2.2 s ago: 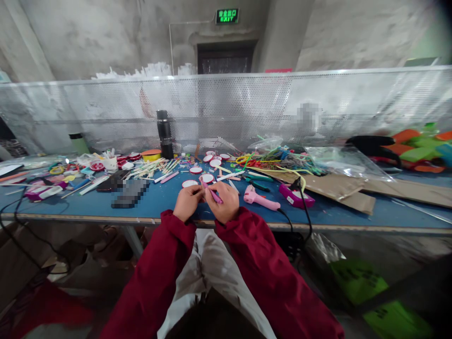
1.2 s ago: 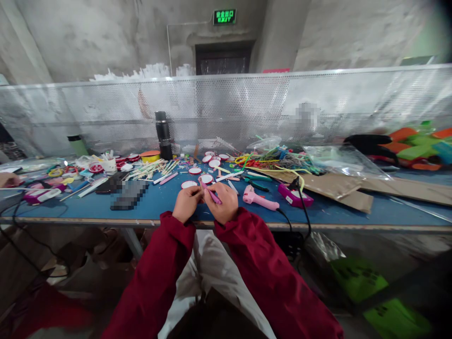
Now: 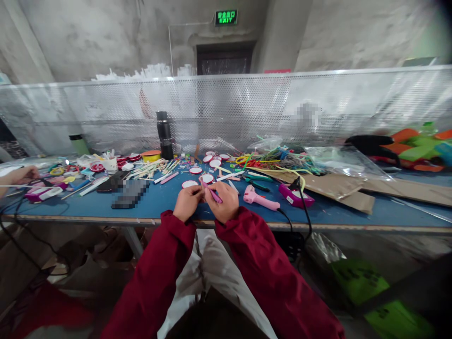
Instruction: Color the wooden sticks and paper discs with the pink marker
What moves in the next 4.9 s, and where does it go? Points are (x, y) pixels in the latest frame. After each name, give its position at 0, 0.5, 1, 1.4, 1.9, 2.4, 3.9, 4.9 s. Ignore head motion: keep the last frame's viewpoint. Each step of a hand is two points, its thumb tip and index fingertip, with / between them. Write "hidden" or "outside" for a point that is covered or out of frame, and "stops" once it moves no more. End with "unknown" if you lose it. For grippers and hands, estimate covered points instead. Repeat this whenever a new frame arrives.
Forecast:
pink marker: (213, 195) (212, 194) (214, 193) (216, 193) (216, 192) (212, 192) (214, 176) (211, 178)
wooden stick: (203, 187) (202, 188) (204, 187) (202, 185) (200, 183) (196, 181) (194, 180) (191, 177)
left hand: (206, 191)/(206, 197) (206, 192)/(207, 197) (206, 192)/(206, 199) (206, 191)/(207, 196) (203, 186)/(203, 194) (202, 185)/(203, 188) (197, 185)/(199, 189) (198, 182)/(198, 188)
right hand: (208, 188)/(208, 192) (207, 188)/(207, 191) (209, 187)/(209, 190) (211, 186)/(211, 189) (207, 186)/(205, 184) (202, 193)/(203, 189) (207, 172)/(201, 165) (204, 172)/(201, 168)

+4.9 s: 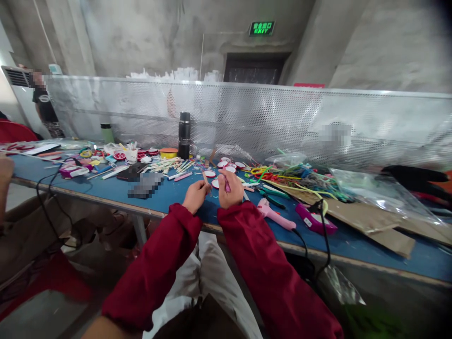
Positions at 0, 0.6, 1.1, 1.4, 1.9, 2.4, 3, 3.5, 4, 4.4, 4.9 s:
pink marker: (227, 184) (235, 183) (240, 181) stops
wooden stick: (206, 179) (211, 181) (212, 184) stops
left hand: (212, 185)/(211, 191) (213, 187)/(213, 196) (215, 190)/(214, 199) stops
right hand: (221, 176)/(217, 171) (225, 176)/(225, 180) (228, 175)/(230, 182) stops

